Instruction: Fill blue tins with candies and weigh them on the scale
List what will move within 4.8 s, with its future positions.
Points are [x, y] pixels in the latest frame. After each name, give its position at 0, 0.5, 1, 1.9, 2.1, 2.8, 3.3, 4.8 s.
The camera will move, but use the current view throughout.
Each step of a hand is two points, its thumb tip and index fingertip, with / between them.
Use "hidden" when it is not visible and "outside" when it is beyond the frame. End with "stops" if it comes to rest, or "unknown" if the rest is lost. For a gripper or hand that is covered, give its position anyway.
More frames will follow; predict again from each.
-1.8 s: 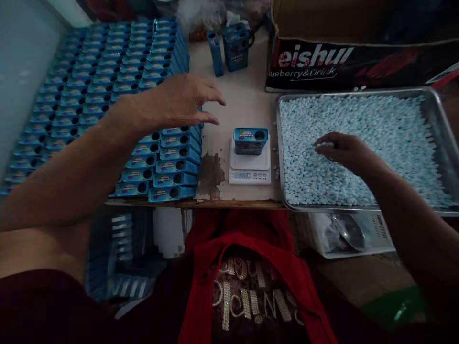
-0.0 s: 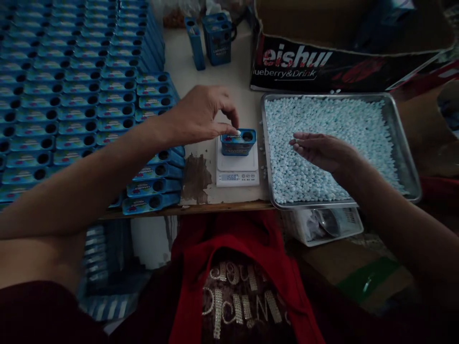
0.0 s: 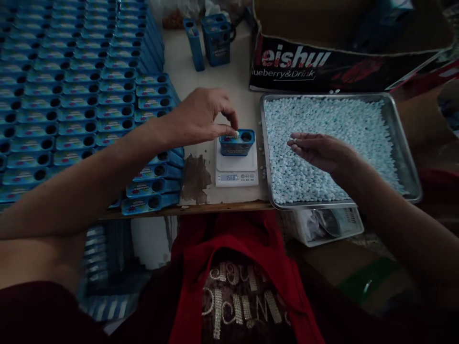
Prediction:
blue candy tin: [237, 142] [239, 144] [235, 142] [238, 141] [249, 133] [268, 126] [240, 143] [266, 140]
left hand: [238, 133]/[237, 130] [251, 133]/[254, 135] [197, 99]/[192, 100] [226, 154]/[226, 127] [247, 140]/[249, 129] [267, 135]/[259, 117] [229, 154]/[224, 117] [259, 142]/[273, 138]
right hand: [292, 146]/[297, 135] [269, 127]/[273, 121] [246, 141]/[250, 134] unknown

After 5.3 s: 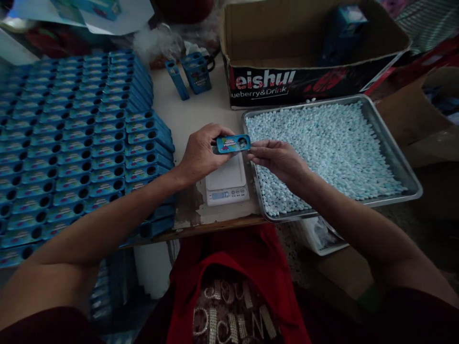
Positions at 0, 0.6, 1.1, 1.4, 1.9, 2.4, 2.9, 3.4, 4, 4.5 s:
blue candy tin: [232, 146] [218, 157] [219, 162] [172, 103] [149, 112] [147, 111] [144, 110] stops
blue candy tin: [177, 79] [177, 79] [177, 79] [177, 79] [176, 77] [214, 135] [225, 161] [225, 161] [231, 156] [271, 155]
left hand: [240, 152]/[232, 140] [228, 166]/[221, 148] [221, 170]/[221, 155] [179, 114]/[172, 96] [153, 111]/[157, 102] [163, 105]/[159, 96] [187, 137]/[181, 105] [218, 171]/[209, 142] [231, 162]/[227, 147] [272, 161]/[272, 145]
right hand: [247, 147]/[254, 146] [227, 150]/[218, 142] [258, 140]/[258, 133] [200, 84]/[193, 80] [182, 72]/[178, 70] [218, 135]/[223, 130] [269, 153]/[265, 143] [281, 164]/[287, 160] [267, 167]/[272, 160] [287, 149]/[277, 147]

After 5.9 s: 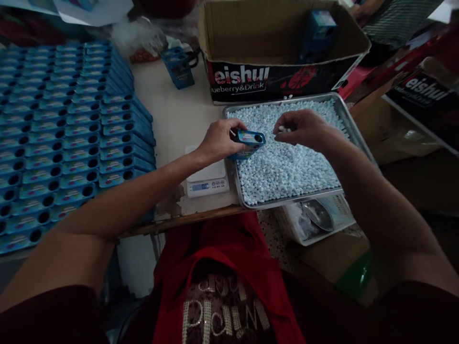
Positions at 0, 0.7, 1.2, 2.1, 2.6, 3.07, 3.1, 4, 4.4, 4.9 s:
blue candy tin: [248, 142] [215, 144] [198, 156] [198, 156] [223, 144] [242, 141] [243, 141] [196, 153] stops
left hand: [249, 149]/[246, 135] [217, 150]/[210, 135] [188, 163]/[180, 135] [181, 162]/[174, 131] [223, 147]/[226, 136] [232, 136]/[244, 131] [232, 136]/[243, 131] [200, 162]/[189, 147] [173, 165]/[162, 139] [150, 155]/[140, 132]
right hand: [274, 139]/[273, 136] [282, 137]/[288, 132] [242, 154]/[248, 153] [214, 145]/[215, 141] [241, 131]/[242, 145] [257, 132]/[249, 137] [258, 131]/[249, 136] [233, 140]/[235, 143] [212, 141]/[210, 135] [209, 144]/[204, 137]

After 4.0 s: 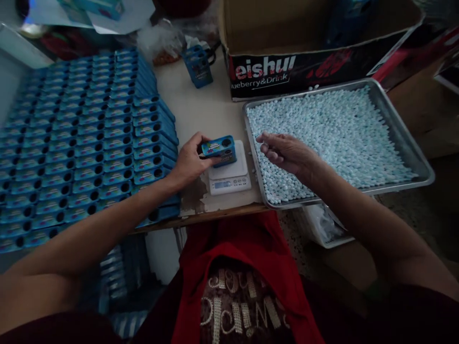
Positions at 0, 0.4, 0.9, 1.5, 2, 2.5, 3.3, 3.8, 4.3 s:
blue candy tin: [219, 151] [219, 152] [219, 152] [220, 151] [256, 143] [220, 149] [213, 152] [224, 149] [157, 87]
left hand: [222, 160]/[211, 145] [198, 164]/[187, 138] [180, 154]/[169, 131] [220, 160]/[213, 142] [256, 142]/[262, 144] [227, 157]/[216, 141] [204, 151]/[198, 134] [222, 158]/[225, 139] [156, 87]/[163, 74]
right hand: [256, 136]/[259, 139] [236, 138]/[234, 133] [232, 141]/[228, 134] [239, 134]/[234, 133] [268, 127]/[265, 135] [270, 127]/[267, 132] [277, 160]/[275, 159] [274, 158]/[275, 157] [223, 94]/[217, 91]

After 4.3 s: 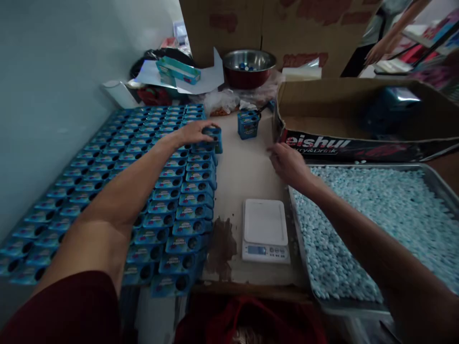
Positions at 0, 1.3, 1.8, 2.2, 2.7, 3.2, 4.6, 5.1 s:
blue candy tin: [213, 139] [204, 143] stops
blue candy tin: [247, 127] [247, 127] [247, 127] [259, 193] [309, 200] [317, 206] [315, 205] [268, 211]
left hand: [213, 139]/[220, 128] [232, 190]/[228, 158] [256, 223]/[250, 188] [268, 230]/[263, 203] [328, 228]/[331, 210] [334, 229]/[336, 211] [331, 224]/[327, 204] [273, 221]/[267, 202]
right hand: [273, 157]/[265, 151] [320, 214]/[313, 205] [323, 234]/[319, 230] [324, 231]/[325, 226] [365, 225]/[349, 224] [359, 229]/[346, 219] [345, 224]/[347, 212] [359, 223]/[368, 218]

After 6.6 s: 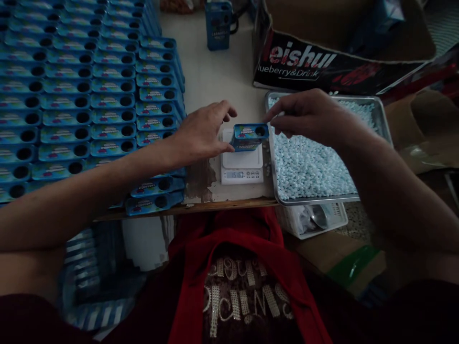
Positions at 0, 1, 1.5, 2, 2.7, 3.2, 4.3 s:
blue candy tin: [250, 137] [250, 137] [255, 135] outside [173, 35] hidden [166, 31]
blue candy tin: [218, 26] [218, 26] [218, 26] [218, 20] [239, 105] [249, 136] [249, 136]
left hand: [243, 149]/[235, 118] [231, 146]/[229, 120] [256, 145]/[258, 129] outside [194, 27]/[188, 14] [219, 109]/[207, 63] [220, 141]/[222, 126]
right hand: [270, 125]/[263, 124] [266, 127]/[266, 122] [290, 128]/[284, 124] [223, 14]/[217, 2] [246, 106]/[246, 107] [291, 138]/[287, 124] [277, 123]/[283, 124]

